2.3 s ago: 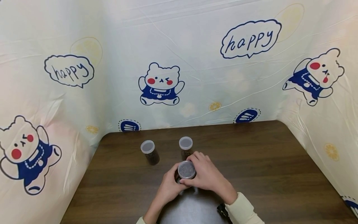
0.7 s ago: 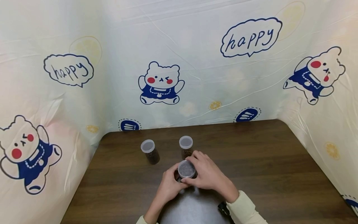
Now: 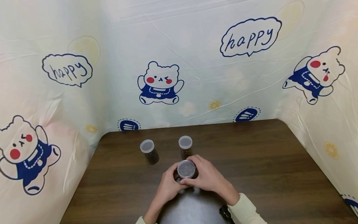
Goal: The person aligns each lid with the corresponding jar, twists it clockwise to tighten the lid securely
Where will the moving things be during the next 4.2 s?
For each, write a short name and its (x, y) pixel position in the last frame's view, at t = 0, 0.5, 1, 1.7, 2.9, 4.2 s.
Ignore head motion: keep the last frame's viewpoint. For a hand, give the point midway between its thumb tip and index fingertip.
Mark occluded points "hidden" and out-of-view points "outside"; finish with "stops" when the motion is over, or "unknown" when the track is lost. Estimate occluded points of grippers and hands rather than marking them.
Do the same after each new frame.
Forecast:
clear jar of brown beans: (185, 174) (185, 174) (188, 171) (198, 162) (216, 153) (224, 146)
translucent round plastic lid: (186, 169) (186, 169) (190, 165) (200, 157) (218, 147) (226, 141)
left hand: (184, 174) (183, 174) (187, 171) (195, 162) (213, 152) (220, 145)
right hand: (178, 172) (179, 173) (183, 169) (193, 160) (213, 150) (222, 143)

